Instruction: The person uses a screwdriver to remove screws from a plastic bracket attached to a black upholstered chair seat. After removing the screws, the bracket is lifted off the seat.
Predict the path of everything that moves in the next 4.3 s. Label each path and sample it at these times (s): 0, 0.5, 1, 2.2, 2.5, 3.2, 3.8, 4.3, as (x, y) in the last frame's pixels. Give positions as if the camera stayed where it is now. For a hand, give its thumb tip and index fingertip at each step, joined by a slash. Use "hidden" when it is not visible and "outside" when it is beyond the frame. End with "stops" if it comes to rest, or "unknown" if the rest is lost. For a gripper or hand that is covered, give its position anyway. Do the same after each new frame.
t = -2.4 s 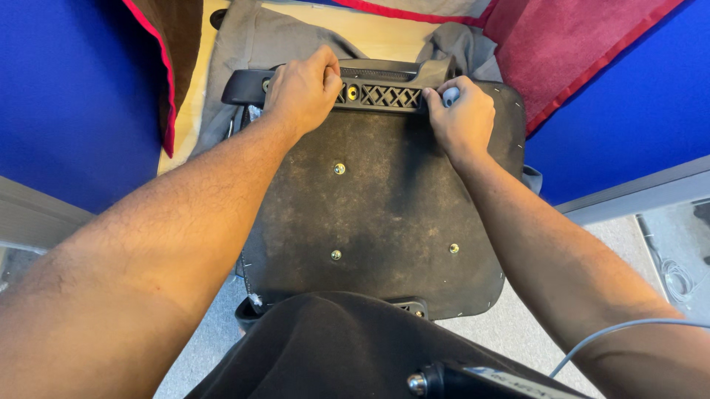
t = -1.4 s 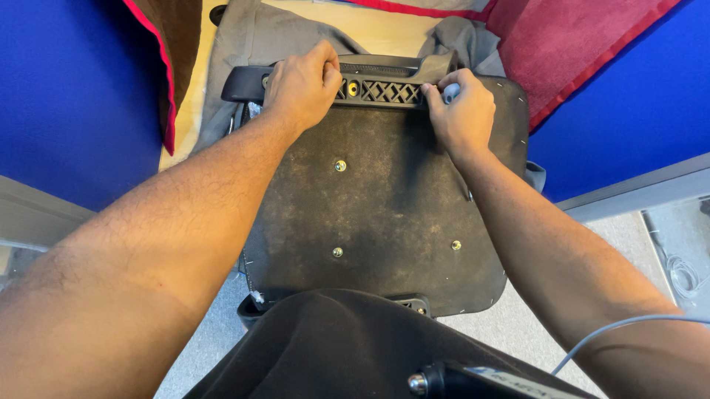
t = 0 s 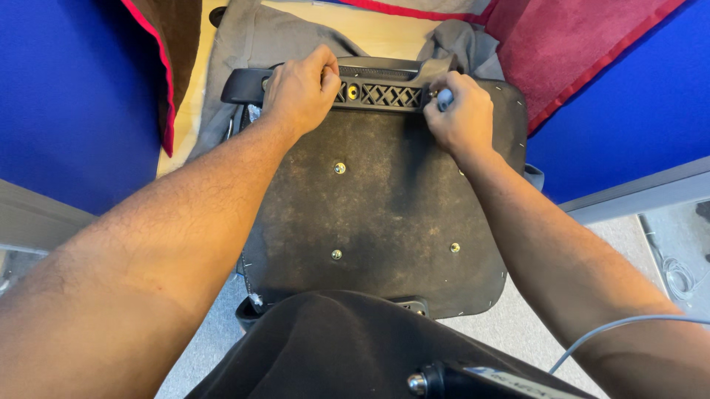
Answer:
black plastic armrest bracket with silver trim: (352, 91) (353, 91) (353, 92) (368, 97) (369, 101) (366, 83) (361, 75) (392, 51)
teal and gray screwdriver: (448, 106) (446, 103) (461, 120) (425, 171) (425, 174) (409, 100) (397, 81) (431, 57)
metal screw: hidden hidden hidden (326, 105) (320, 128) hidden hidden hidden
left hand: (330, 71)/(330, 72) (330, 73)/(330, 71) (328, 72)/(330, 72) (325, 102)/(338, 96) (313, 100)/(327, 118) (252, 119)/(243, 139) (274, 131)/(246, 159) (275, 129)/(247, 158)
right hand: (431, 96)/(436, 86) (431, 94)/(440, 88) (437, 95)/(446, 88) (419, 101)/(421, 101) (421, 107)/(424, 106) (393, 120)/(396, 68) (393, 109)/(393, 66) (419, 85)/(438, 67)

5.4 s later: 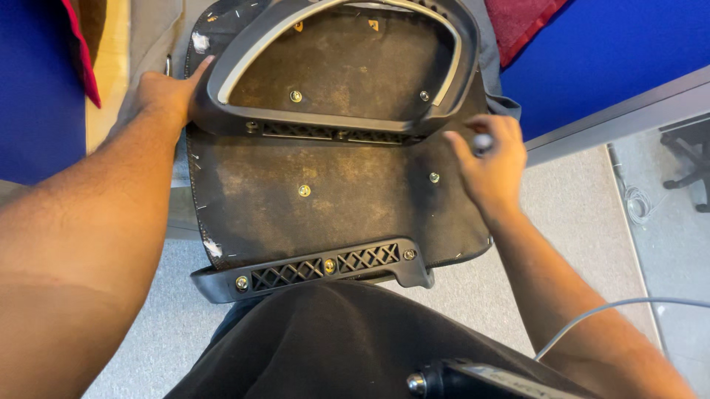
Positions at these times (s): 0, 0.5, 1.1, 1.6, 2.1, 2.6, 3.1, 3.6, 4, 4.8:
black upholstered chair seat: (344, 144) (341, 138) (341, 109) (339, 124) (338, 139) (318, 148) (325, 144) (325, 142) (325, 137) (322, 101)
black plastic armrest bracket with silver trim: (338, 124) (338, 124) (338, 124) (338, 124) (342, 110) (330, 119) (345, 93) (320, 108) stops
teal and gray screwdriver: (483, 144) (506, 225) (510, 189) (508, 215) (505, 102) (476, 105) (480, 115) (531, 220) (508, 253) (492, 220)
left hand: (215, 65)/(169, 95) (200, 65)/(172, 105) (196, 63)/(165, 91) (186, 42)/(160, 69) (178, 29)/(158, 53) (196, 35)/(182, 55) unknown
right hand: (448, 136)/(471, 124) (476, 173)/(472, 182) (472, 149)/(476, 155) (471, 171)/(475, 171) (470, 32)/(479, 33) (439, 44)/(444, 46) (459, 51)/(462, 58) (497, 161)/(517, 158) (485, 188)/(486, 203) (470, 149)/(478, 164)

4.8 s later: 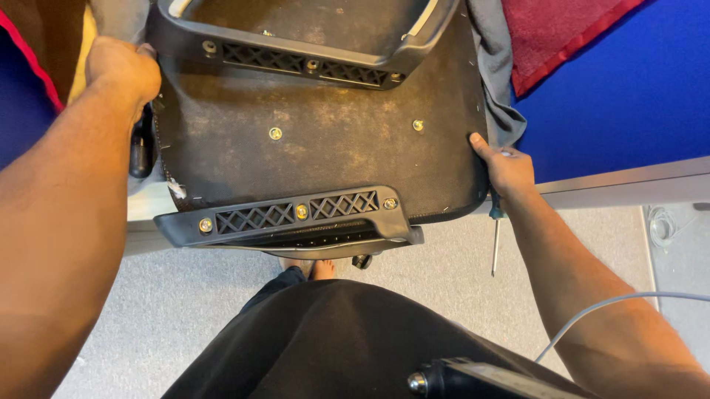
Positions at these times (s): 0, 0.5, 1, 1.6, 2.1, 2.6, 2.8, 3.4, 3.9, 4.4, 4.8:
black plastic armrest bracket with silver trim: (312, 58) (312, 58) (321, 83) (304, 133) (345, 139) stops
teal and gray screwdriver: (497, 211) (490, 175) (436, 132) (434, 191) (492, 87) (352, 113) (349, 111) (351, 113) (351, 112) (351, 112) (354, 121)
metal screw: hidden hidden hidden hidden hidden hidden hidden hidden hidden (314, 28) (251, 6)
left hand: (152, 51)/(137, 78) (144, 55)/(148, 57) (213, 99)/(208, 100) (175, 139)/(165, 149) (75, 80)/(79, 77) outside outside/(286, 25) (280, 3)/(292, 29) (311, 29)/(317, 16) (307, 14)/(308, 21) outside
right hand: (472, 138)/(481, 156) (450, 125)/(468, 119) (420, 52)/(427, 65) (404, 136)/(410, 138) (461, 56)/(469, 43) (321, 157)/(301, 120) (339, 152)/(329, 94) (329, 138)/(332, 92) (320, 41)/(306, 36) (326, 47)/(321, 51) (344, 109)/(360, 82)

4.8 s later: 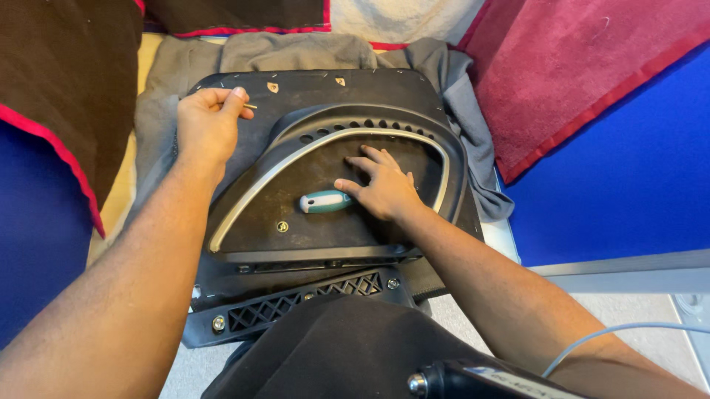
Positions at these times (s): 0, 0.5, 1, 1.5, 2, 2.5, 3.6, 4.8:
metal screw: (247, 106) (258, 110) (209, 75) (194, 89) (192, 89) hidden (193, 90) (193, 88)
left hand: (243, 94)/(246, 101) (255, 100)/(257, 102) (203, 73)/(203, 73) (189, 83)/(188, 77) (185, 85)/(186, 79) (197, 87)/(191, 80) stops
right hand: (336, 188)/(351, 160) (334, 196)/(355, 156) (333, 203)/(354, 157) (334, 211)/(352, 158) stops

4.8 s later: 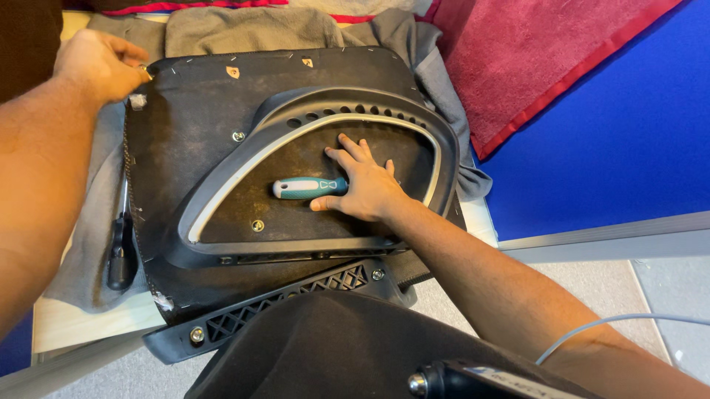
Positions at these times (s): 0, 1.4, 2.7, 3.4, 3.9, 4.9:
left hand: (149, 77)/(143, 61) (149, 77)/(139, 53) (141, 72)/(132, 70) (140, 74)/(144, 66) (149, 68)/(99, 66) (149, 70)/(127, 66)

